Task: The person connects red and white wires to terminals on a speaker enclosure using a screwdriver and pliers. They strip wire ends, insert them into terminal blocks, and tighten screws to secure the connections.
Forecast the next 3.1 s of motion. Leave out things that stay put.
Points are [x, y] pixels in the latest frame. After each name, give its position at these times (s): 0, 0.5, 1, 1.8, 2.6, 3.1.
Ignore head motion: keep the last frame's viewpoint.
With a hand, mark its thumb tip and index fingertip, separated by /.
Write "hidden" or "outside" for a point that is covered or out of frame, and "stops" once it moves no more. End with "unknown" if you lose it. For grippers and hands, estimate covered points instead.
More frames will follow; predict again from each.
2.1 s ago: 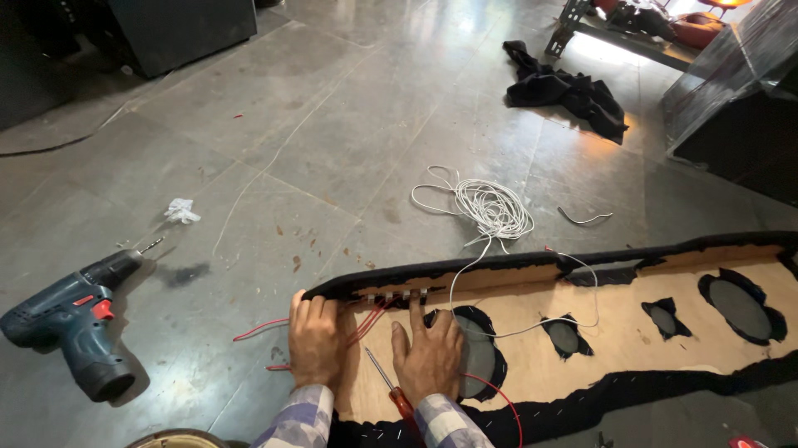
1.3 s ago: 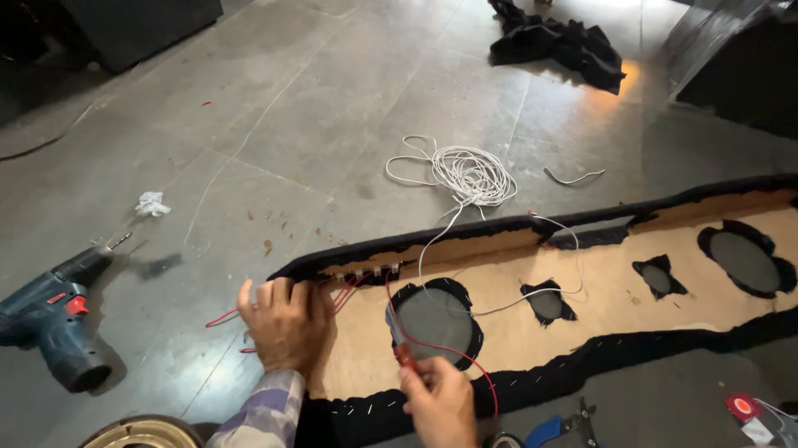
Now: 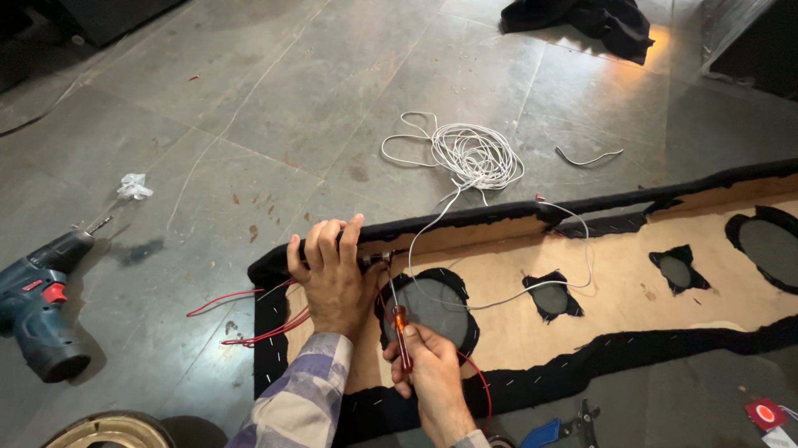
red-handled screwdriver: [399, 320] [402, 320] [401, 316] [484, 335] hidden hidden
left hand: [386, 263]/[355, 217] [388, 261]/[357, 216] [389, 260]/[360, 213] [292, 288]/[269, 274] [286, 293]/[280, 291] [282, 294]/[277, 283]
right hand: [409, 326]/[392, 338] [409, 327]/[392, 334] [397, 329]/[400, 322] [477, 345]/[498, 332] [381, 270]/[393, 209] [379, 270]/[392, 211]

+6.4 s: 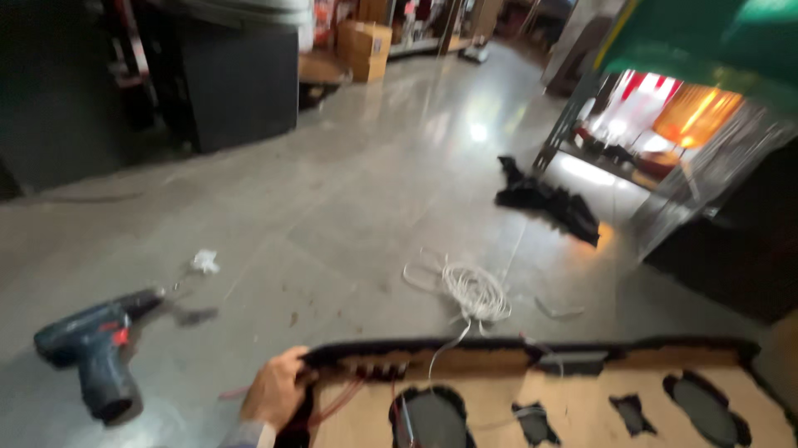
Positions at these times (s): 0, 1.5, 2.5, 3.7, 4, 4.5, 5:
red-handled screwdriver: hidden [408, 427] [409, 423] [403, 418] [406, 421] [405, 412] [406, 413]

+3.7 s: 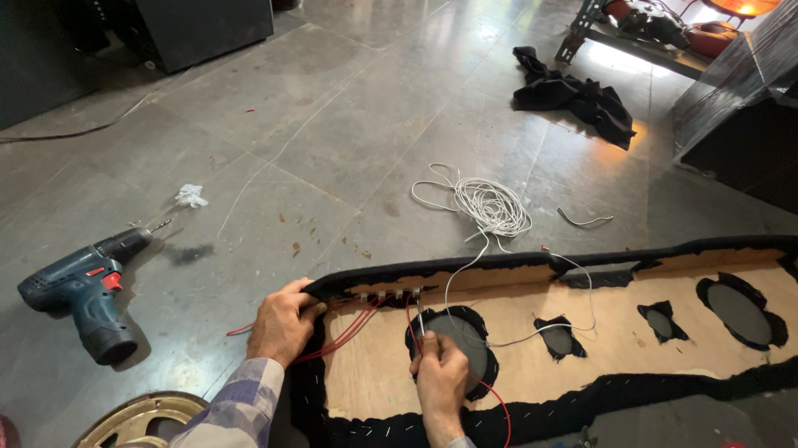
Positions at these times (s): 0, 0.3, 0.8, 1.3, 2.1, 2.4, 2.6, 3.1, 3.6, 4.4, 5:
red-handled screwdriver: [423, 341] [426, 344] [424, 335] [425, 336] [433, 348] [436, 339] [436, 350] [432, 343] [434, 342] [431, 342] [431, 335]
left hand: [321, 305]/[322, 297] [321, 305]/[323, 295] [323, 305]/[322, 296] [321, 305]/[322, 295] [399, 284]/[414, 266] [395, 285]/[413, 273] [394, 288]/[414, 274] [396, 289]/[415, 274] [395, 289]/[415, 275] stops

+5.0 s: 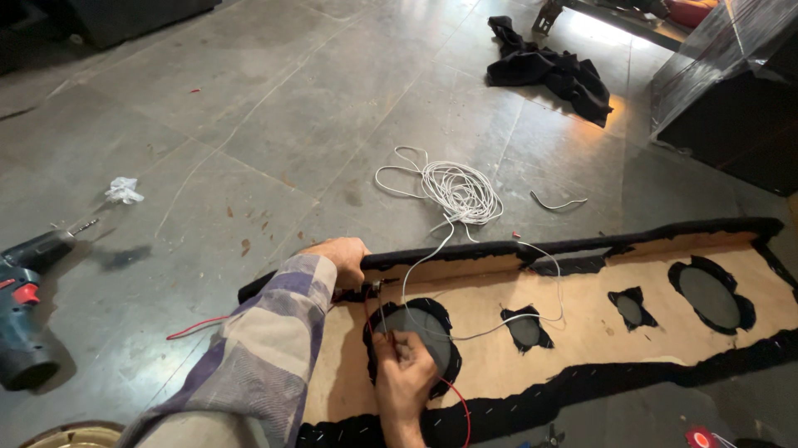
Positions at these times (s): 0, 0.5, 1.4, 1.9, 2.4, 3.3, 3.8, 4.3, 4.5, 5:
red-handled screwdriver: [388, 339] [384, 335] [383, 333] [384, 362] [384, 392] [394, 413] stops
left hand: [351, 284]/[379, 275] [351, 285]/[380, 273] [350, 284]/[377, 277] [358, 288]/[374, 274] [328, 392]/[355, 359] outside outside outside outside [432, 447]/outside
right hand: [380, 334]/[382, 335] [377, 336]/[384, 342] [376, 330]/[377, 331] [372, 341]/[381, 339] [394, 421]/[404, 407] outside outside outside outside outside

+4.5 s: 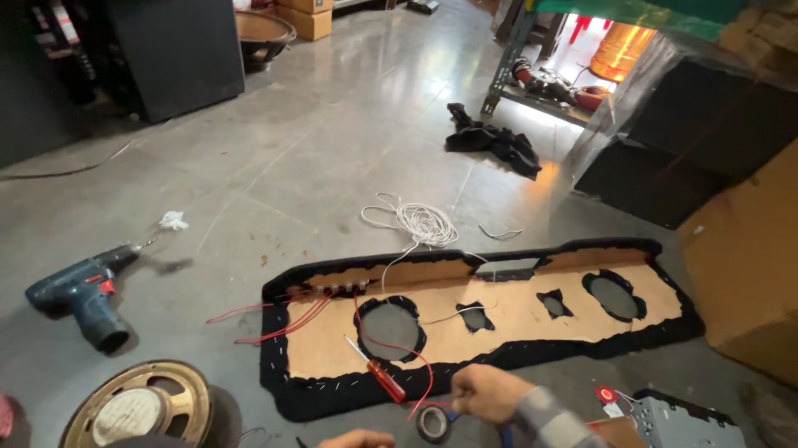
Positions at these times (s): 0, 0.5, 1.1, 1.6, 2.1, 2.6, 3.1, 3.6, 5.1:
blue-handled wire stripper pliers: [503, 429] [503, 429] [488, 412] [504, 349] [423, 361] [381, 370] [379, 367] [383, 366] [384, 378]
piece of red wire: [436, 406] [438, 386] [366, 362] [344, 397] [348, 381] [349, 333] [357, 334] [365, 328] [376, 336]
left hand: [390, 431]/[392, 432] [406, 394]/[435, 410] [355, 356]/[363, 364] [373, 331]/[371, 342] [364, 316]/[374, 322] [362, 317]/[368, 323] [365, 326]/[370, 331] [372, 334]/[375, 326] [366, 336]/[366, 327]
right hand: [457, 414]/[463, 407] [529, 414]/[529, 410] [494, 425]/[505, 398] [499, 359]/[508, 337] [409, 381]/[409, 332] [365, 376]/[358, 348] [366, 374]/[352, 347] [373, 379]/[364, 365] [377, 391]/[370, 376]

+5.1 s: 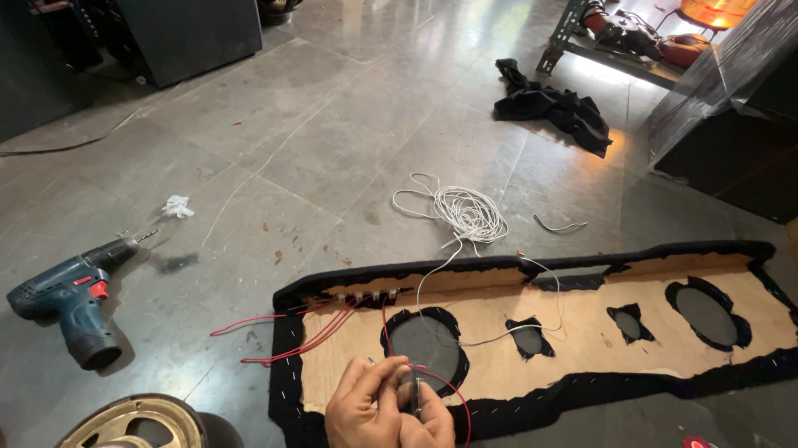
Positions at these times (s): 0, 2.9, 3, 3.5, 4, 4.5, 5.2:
blue-handled wire stripper pliers: [415, 401] hidden hidden hidden [508, 412] [532, 421] hidden
piece of red wire: [409, 370] hidden [428, 372] [449, 393] [442, 385] [449, 387] [468, 418]
right hand: [407, 419]/[399, 401] [443, 358]/[455, 355] [441, 364]/[454, 365] [454, 336]/[461, 380] [460, 392]/[458, 376] [462, 387]/[470, 381] [494, 422]/[490, 407]

